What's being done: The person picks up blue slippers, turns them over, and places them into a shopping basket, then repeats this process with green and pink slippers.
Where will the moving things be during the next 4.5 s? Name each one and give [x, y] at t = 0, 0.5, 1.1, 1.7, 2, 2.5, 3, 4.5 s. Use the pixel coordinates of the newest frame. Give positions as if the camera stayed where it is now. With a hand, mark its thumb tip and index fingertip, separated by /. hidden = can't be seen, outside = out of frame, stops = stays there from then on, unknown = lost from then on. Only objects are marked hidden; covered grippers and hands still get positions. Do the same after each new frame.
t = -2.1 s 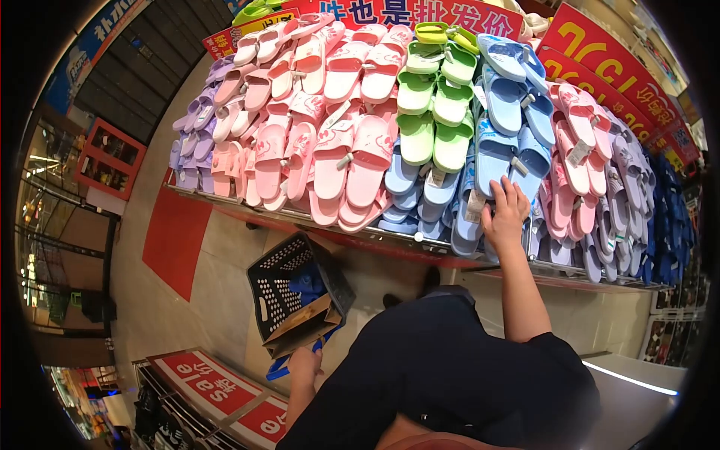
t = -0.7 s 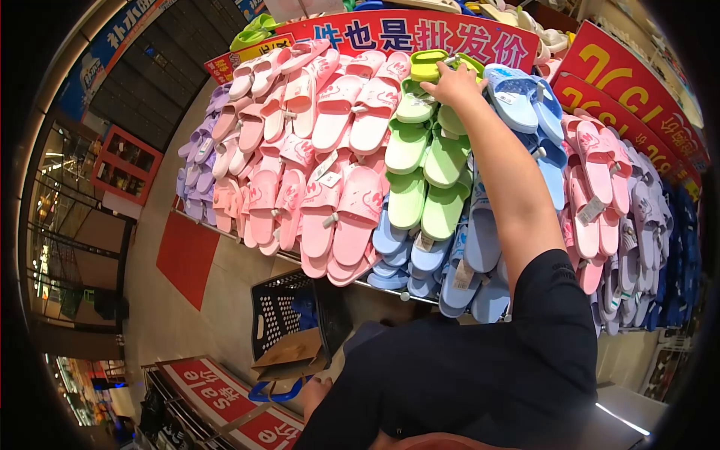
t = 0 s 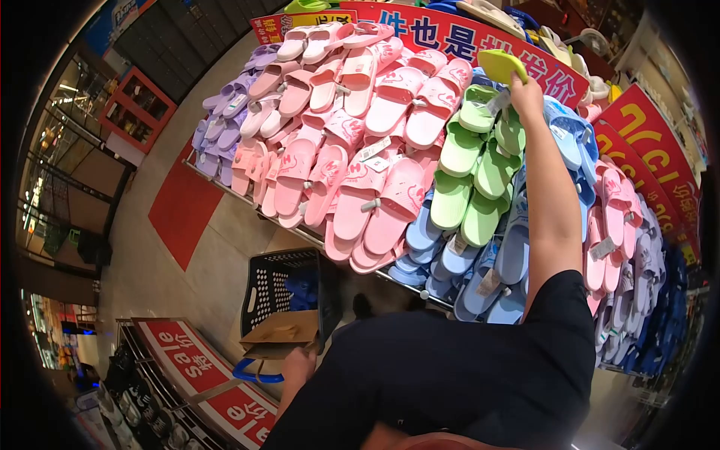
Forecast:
lime green slipper pair: [503, 67] [406, 127] [344, 244] [337, 246] [326, 245] [286, 232] [291, 244] [318, 268]
left hand: [313, 352]/[303, 352] [295, 265]/[328, 224] [286, 244]/[344, 206] [287, 224]/[326, 201] [283, 231]/[315, 207] [249, 232]/[268, 205] [257, 245]/[281, 221] [296, 284]/[309, 281]
right hand: [511, 70]/[517, 78] [448, 166]/[455, 152] [423, 282]/[426, 252] [389, 205]/[364, 206] [386, 236]/[357, 235] [358, 279]/[347, 280] [362, 283]/[344, 255] [341, 251]/[341, 234]

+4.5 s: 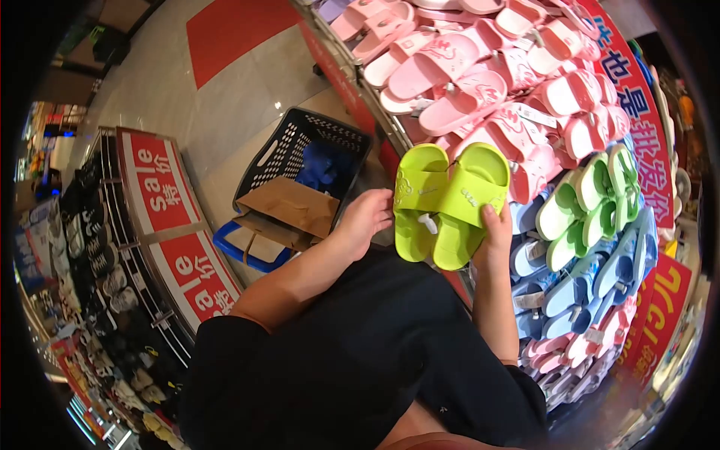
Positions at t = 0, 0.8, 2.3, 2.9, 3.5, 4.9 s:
lime green slipper pair: [450, 205] [342, 158] [328, 154] stops
pale green slipper pair with bear badges: [624, 182] [624, 182] [621, 185] [642, 185] [506, 204] [461, 178]
left hand: [383, 190]/[395, 193] [333, 157]/[334, 151] [386, 215]/[387, 210] [446, 240]/[453, 231] [495, 176]/[522, 192] [444, 166]/[489, 171]
right hand: [489, 206]/[483, 179] [383, 207]/[390, 187] [628, 179]/[627, 195] [649, 199]/[647, 201] [541, 263]/[554, 231] [451, 234]/[489, 194]

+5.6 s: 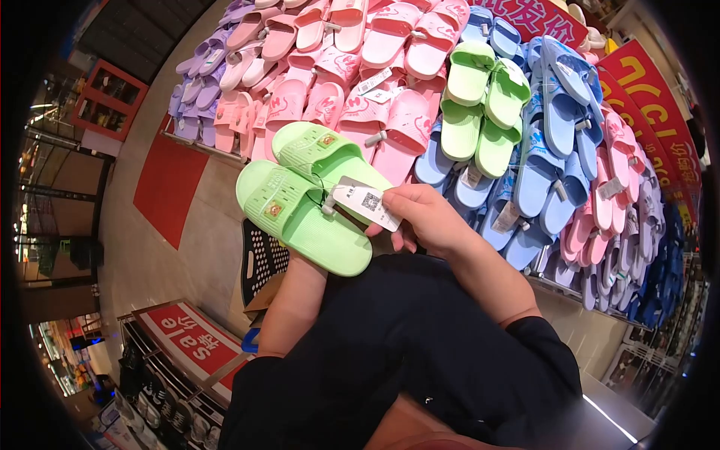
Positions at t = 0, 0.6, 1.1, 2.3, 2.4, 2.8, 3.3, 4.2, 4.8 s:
pale green slipper pair with bear badges: [317, 197] [323, 196] [341, 188] [265, 249] [252, 258] [274, 252] [304, 237] [301, 244] [301, 244]
pale green embossed slipper pair: [488, 82] [488, 82] [488, 82] [488, 82] [488, 82] [488, 82] [488, 82] [483, 72] [337, 187]
left hand: [298, 190]/[335, 176] [300, 191]/[336, 175] [308, 184]/[341, 167] [237, 259]/[230, 258] [231, 258]/[226, 259] [265, 252]/[259, 251] [309, 255]/[302, 244] [336, 260]/[334, 246] [335, 186]/[364, 173]
right hand: [386, 198]/[374, 218] [387, 225]/[372, 185] [357, 219]/[359, 189] [326, 233]/[313, 224] [332, 232]/[322, 225] [341, 234]/[333, 226] [406, 191]/[401, 183] [490, 69]/[495, 80] [377, 232]/[377, 210]

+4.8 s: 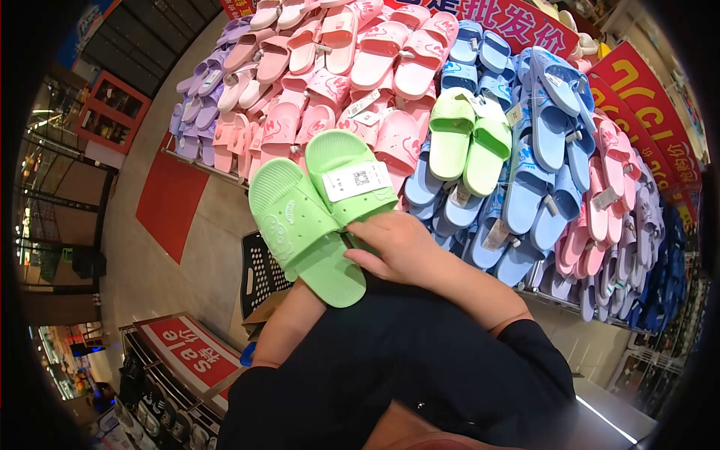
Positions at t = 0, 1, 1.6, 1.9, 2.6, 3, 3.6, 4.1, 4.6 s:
pale green embossed slipper pair: [324, 211] [326, 229] [332, 234] [359, 237] [324, 208] [299, 253] [285, 269] stops
pale green embossed slipper pair: [469, 138] [469, 138] [469, 138] [469, 138] [469, 138] [469, 138] [469, 138] [469, 138] [402, 141]
left hand: [322, 210]/[351, 197] [312, 220]/[338, 205] [318, 222]/[344, 206] [336, 205]/[367, 190] [325, 257]/[304, 238] [288, 259]/[287, 255] [270, 274]/[269, 275] [322, 259]/[323, 253] [310, 232]/[305, 207]
right hand: [359, 255]/[359, 235] [406, 198]/[379, 211] [394, 238]/[387, 200] [409, 223]/[396, 180] [350, 224]/[344, 206] [308, 269]/[302, 248] [356, 231]/[352, 220] [486, 130]/[475, 126] [424, 181]/[410, 156]

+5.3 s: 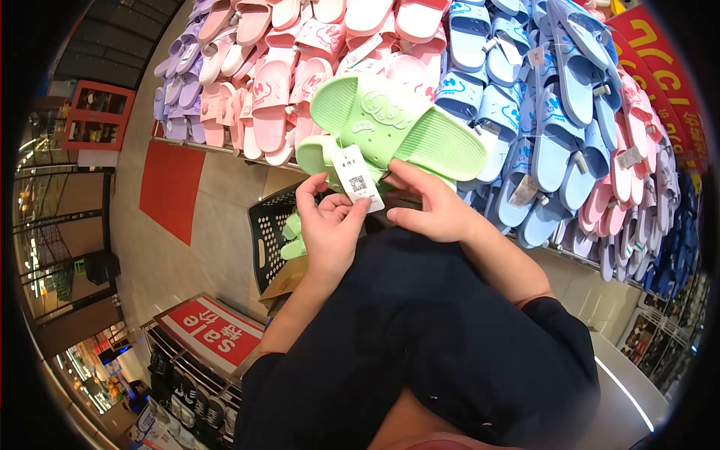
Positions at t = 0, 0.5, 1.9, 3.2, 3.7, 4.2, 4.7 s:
pale green embossed slipper pair: [388, 135] [404, 127] [344, 182] [307, 248] [285, 236] [267, 236] [529, 329]
left hand: [363, 202]/[329, 174] [367, 212]/[361, 195] [329, 240]/[320, 224] [270, 286]/[274, 281] [283, 255]/[289, 248] [270, 239]/[277, 230] [324, 234]/[336, 233]
right hand: [392, 216]/[379, 159] [402, 206]/[400, 159] [348, 235]/[330, 217] [287, 240]/[287, 229] [329, 235]/[319, 214] [375, 228]/[371, 212] [392, 223]/[386, 206]

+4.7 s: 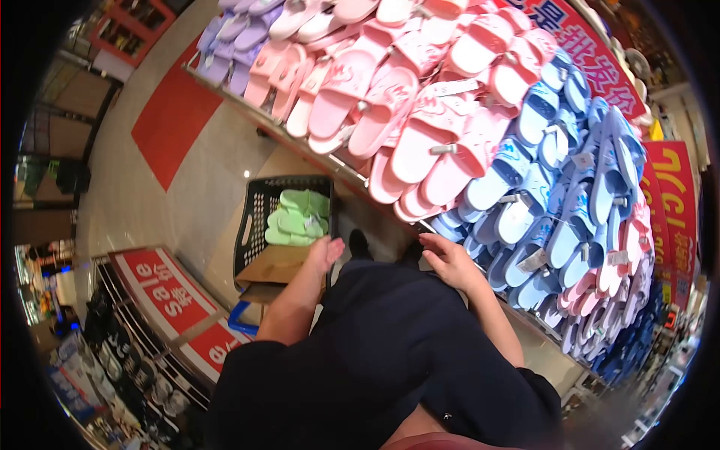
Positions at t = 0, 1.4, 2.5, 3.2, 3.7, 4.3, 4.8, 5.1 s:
pink slipper pair: hidden [637, 238] [637, 238] [638, 233] [633, 225] [612, 334] [597, 350] [596, 335]
black shopping basket with blue handle: [285, 231] [336, 256] [439, 352] [463, 359] [464, 364] [552, 385] stops
left hand: [327, 235]/[338, 238] [355, 334]/[350, 328] [472, 360]/[461, 360] [489, 369]/[478, 373] [468, 398]/[461, 397] [539, 377]/[530, 365] [600, 355]/[600, 329] [605, 339]/[608, 318]
right hand: [426, 254]/[423, 236] [474, 352]/[472, 337] [565, 361]/[565, 350] [640, 245]/[639, 241] [641, 235]/[638, 230] [616, 342]/[619, 338] [605, 359]/[609, 350] [616, 344]/[612, 327]

